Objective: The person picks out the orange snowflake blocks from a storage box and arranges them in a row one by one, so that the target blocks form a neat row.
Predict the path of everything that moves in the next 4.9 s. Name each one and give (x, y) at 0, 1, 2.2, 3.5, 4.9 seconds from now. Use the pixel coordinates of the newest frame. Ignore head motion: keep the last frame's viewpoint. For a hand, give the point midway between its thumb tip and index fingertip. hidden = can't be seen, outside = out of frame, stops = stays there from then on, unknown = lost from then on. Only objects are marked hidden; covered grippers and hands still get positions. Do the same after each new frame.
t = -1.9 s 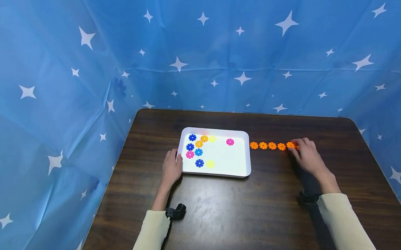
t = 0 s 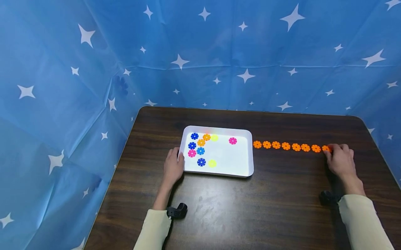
right hand: (315, 147) (311, 146) (276, 143) (231, 140) (200, 141)

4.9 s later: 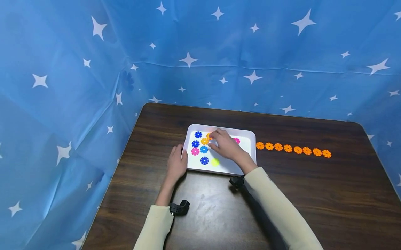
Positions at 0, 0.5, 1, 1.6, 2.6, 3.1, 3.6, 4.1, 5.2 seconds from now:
orange snowflake block: (205, 141) (205, 141) (205, 142) (204, 142) (221, 143) (234, 142) (252, 141) (269, 144) (303, 148)
right hand: (204, 140) (201, 140) (200, 140) (201, 141) (217, 139) (229, 137) (245, 136) (261, 138) (295, 142)

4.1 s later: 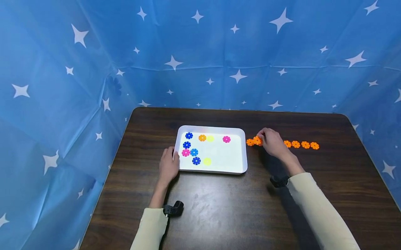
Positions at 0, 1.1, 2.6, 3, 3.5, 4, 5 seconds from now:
orange snowflake block: (257, 140) (291, 142) (324, 144) stops
right hand: (250, 135) (283, 138) (318, 145) (319, 144) (315, 141) (297, 138) (256, 133)

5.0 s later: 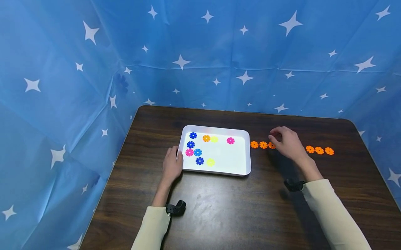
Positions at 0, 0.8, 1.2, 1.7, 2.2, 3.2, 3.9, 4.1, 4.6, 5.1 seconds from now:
orange snowflake block: (206, 138) (206, 138) (206, 138) (206, 138) (206, 138) (207, 142) (221, 141) (228, 141) (242, 139) (253, 141)
right hand: (261, 135) (229, 134) (218, 137) (208, 139) (202, 138) (203, 140) (215, 140) (222, 140) (235, 139) (245, 141)

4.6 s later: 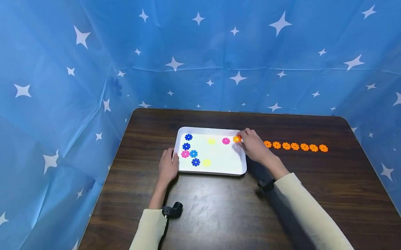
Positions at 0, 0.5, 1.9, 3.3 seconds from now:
orange snowflake block: (237, 139) (248, 141) (301, 142) hidden
right hand: (230, 139) (240, 141) (290, 141) unknown

